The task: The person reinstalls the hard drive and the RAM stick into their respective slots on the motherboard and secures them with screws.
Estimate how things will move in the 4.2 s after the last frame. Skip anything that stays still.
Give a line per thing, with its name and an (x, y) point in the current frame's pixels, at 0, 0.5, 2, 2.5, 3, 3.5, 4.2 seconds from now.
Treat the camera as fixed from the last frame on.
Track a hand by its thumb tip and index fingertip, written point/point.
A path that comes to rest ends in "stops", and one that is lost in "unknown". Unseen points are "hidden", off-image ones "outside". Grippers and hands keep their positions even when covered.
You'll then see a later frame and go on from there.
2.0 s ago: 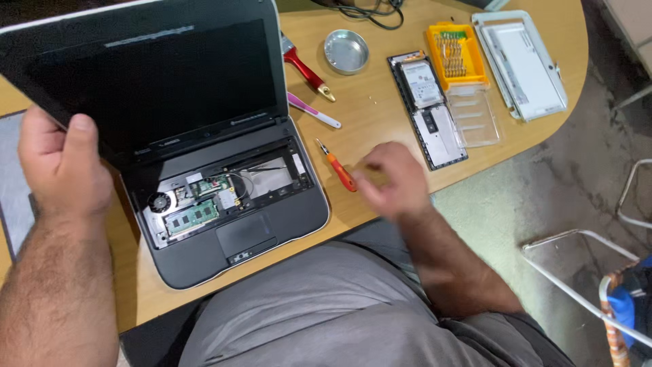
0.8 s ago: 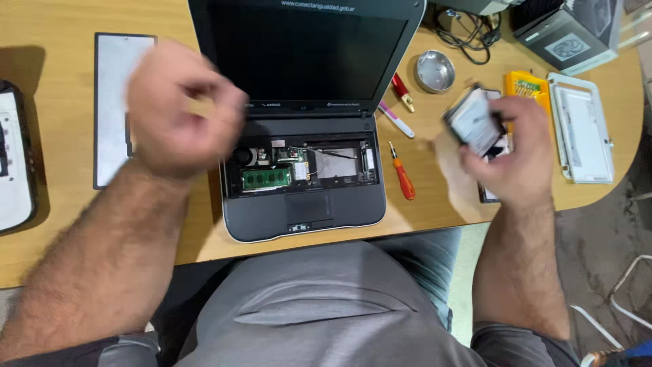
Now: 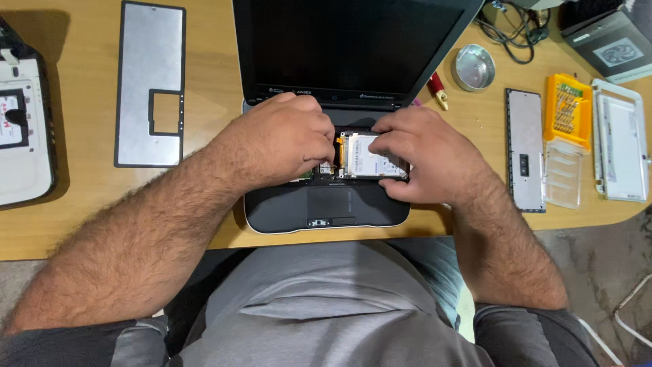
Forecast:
left hand: (327, 162)/(322, 161) (316, 166)/(315, 162) (313, 171)/(318, 166) (308, 173)/(313, 165) (309, 172)/(309, 164) (307, 175)/(312, 163) (304, 171)/(312, 161)
right hand: (380, 187)/(375, 151) (375, 183)/(366, 153) (371, 178)/(364, 153) (384, 190)/(379, 153) (389, 185)/(385, 151) (396, 183)/(390, 149) (396, 178)/(389, 140)

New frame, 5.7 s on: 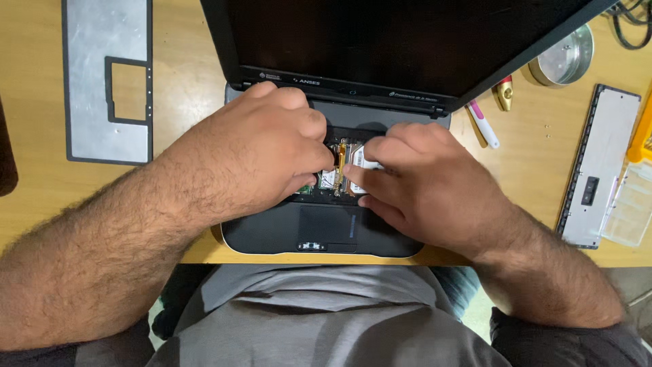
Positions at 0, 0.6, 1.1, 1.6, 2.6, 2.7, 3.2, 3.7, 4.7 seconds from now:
laptop hard drive with white label: (371, 166) (377, 170) (383, 169) (383, 168) (385, 173) stops
left hand: (314, 187)/(306, 179) (309, 189)/(313, 175) (310, 189)/(318, 172) (310, 191)/(319, 174) (309, 191)/(323, 172) (307, 190)/(327, 167) (308, 191)/(337, 171) (312, 183)/(330, 175) (303, 194)/(335, 165)
right hand: (360, 193)/(354, 179) (385, 207)/(387, 170) (444, 176)/(432, 185) (445, 173)/(429, 179) (445, 184)/(423, 189) (418, 216)/(400, 184) (400, 216)/(385, 171) (395, 207)/(382, 173) (390, 208)/(377, 158)

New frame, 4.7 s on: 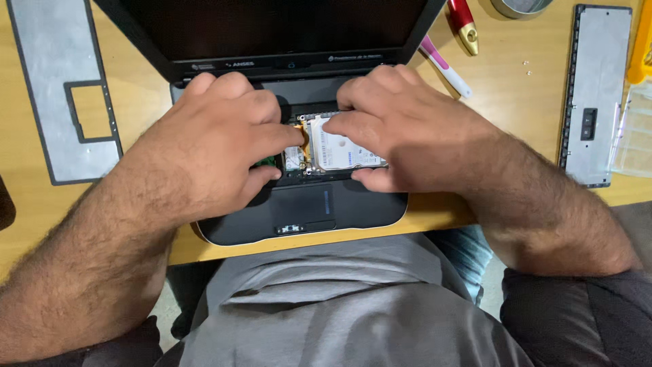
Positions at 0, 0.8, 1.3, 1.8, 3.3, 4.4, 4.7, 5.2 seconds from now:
laptop hard drive with white label: (349, 143) (342, 144) (337, 143) (343, 142) (337, 141) (332, 140) (333, 139) (312, 158)
left hand: (270, 180)/(294, 146) (270, 180)/(290, 152) (269, 182)/(286, 150) (267, 178)/(287, 151) (263, 178)/(277, 137) (263, 179)/(273, 148) stops
right hand: (362, 180)/(332, 131) (361, 182)/(333, 129) (345, 177)/(336, 129) (408, 159)/(369, 125) (379, 124)/(371, 118) (374, 159)/(366, 122) (369, 161)/(369, 134) (332, 168)/(342, 145)

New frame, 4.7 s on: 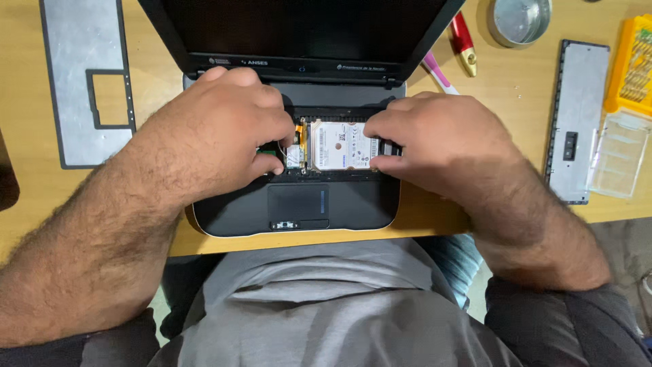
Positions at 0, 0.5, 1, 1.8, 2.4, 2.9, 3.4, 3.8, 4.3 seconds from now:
laptop hard drive with white label: (343, 145) (327, 154) stops
thin black and white antenna wires: (291, 154) (290, 150) (292, 152) (289, 139) (291, 137) (292, 138) (290, 141) (290, 140) (298, 133)
left hand: (276, 175)/(281, 147) (274, 177)/(287, 147) (293, 192)/(284, 159) (282, 153)/(276, 142) (283, 152)/(264, 139) (281, 151)/(267, 139) (273, 151)/(271, 140) (272, 153)/(269, 139) (277, 152)/(274, 142)
right hand: (376, 167)/(377, 142) (345, 169)/(354, 149) (303, 151)/(304, 141) (314, 151)/(299, 141) (304, 149)/(312, 139) (308, 152)/(307, 138) (298, 148)/(303, 137) (296, 145)/(306, 133) (310, 151)/(309, 128)

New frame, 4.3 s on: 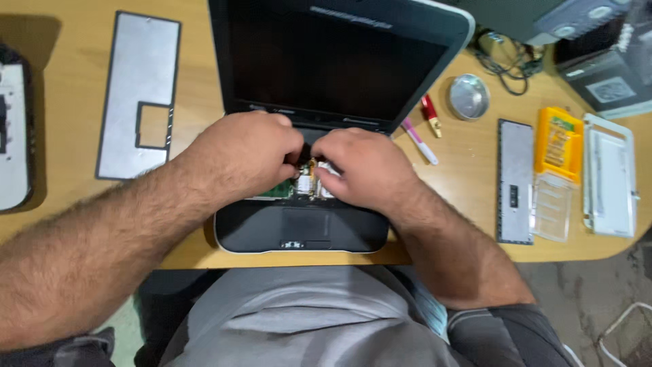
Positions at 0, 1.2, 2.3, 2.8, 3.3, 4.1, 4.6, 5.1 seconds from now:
left hand: (290, 176)/(287, 168) (290, 185)/(276, 170) (288, 186)/(279, 169) (290, 186)/(277, 171) (291, 184)/(278, 173) (278, 176)/(278, 184) (280, 173)/(285, 179) (285, 176)/(287, 165)
right hand: (316, 178)/(317, 160) (312, 165)/(315, 168) (316, 169)/(317, 170) (315, 168)/(319, 171) (315, 169)/(317, 169) (313, 166)/(319, 174) (325, 173)/(327, 177) (332, 165)/(322, 156)

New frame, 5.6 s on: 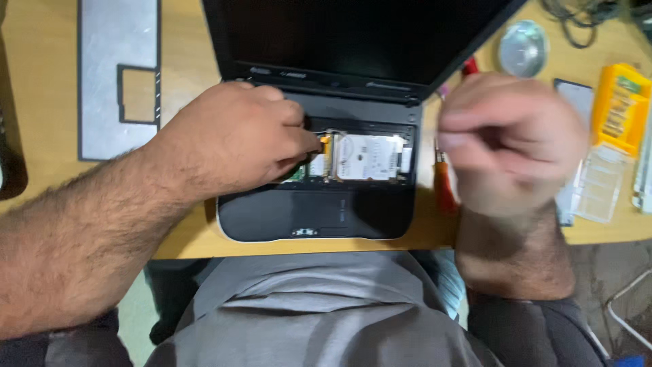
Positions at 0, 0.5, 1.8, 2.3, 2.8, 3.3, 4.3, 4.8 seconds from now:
red-orange screwdriver: (443, 180) (443, 180) (362, 168) (359, 174) (359, 172) (357, 171) (356, 168) (370, 165)
thin black and white antenna wires: (344, 148) (340, 146) (328, 134) (336, 139) (328, 132) (332, 136) (331, 132) (339, 150)
left hand: (292, 162)/(310, 150) (301, 165)/(307, 147) (295, 152)/(295, 147) (323, 169)/(307, 161) (294, 162)/(283, 159) (302, 178)/(297, 169) (299, 172)/(300, 181) (302, 170)/(291, 169)
right hand: (443, 132)/(449, 121) (457, 204)/(454, 162) (346, 171)/(348, 158) (343, 166)/(343, 157) (342, 167)/(339, 157) (341, 160)/(340, 153) (344, 163)/(341, 152) (351, 159)/(346, 150)

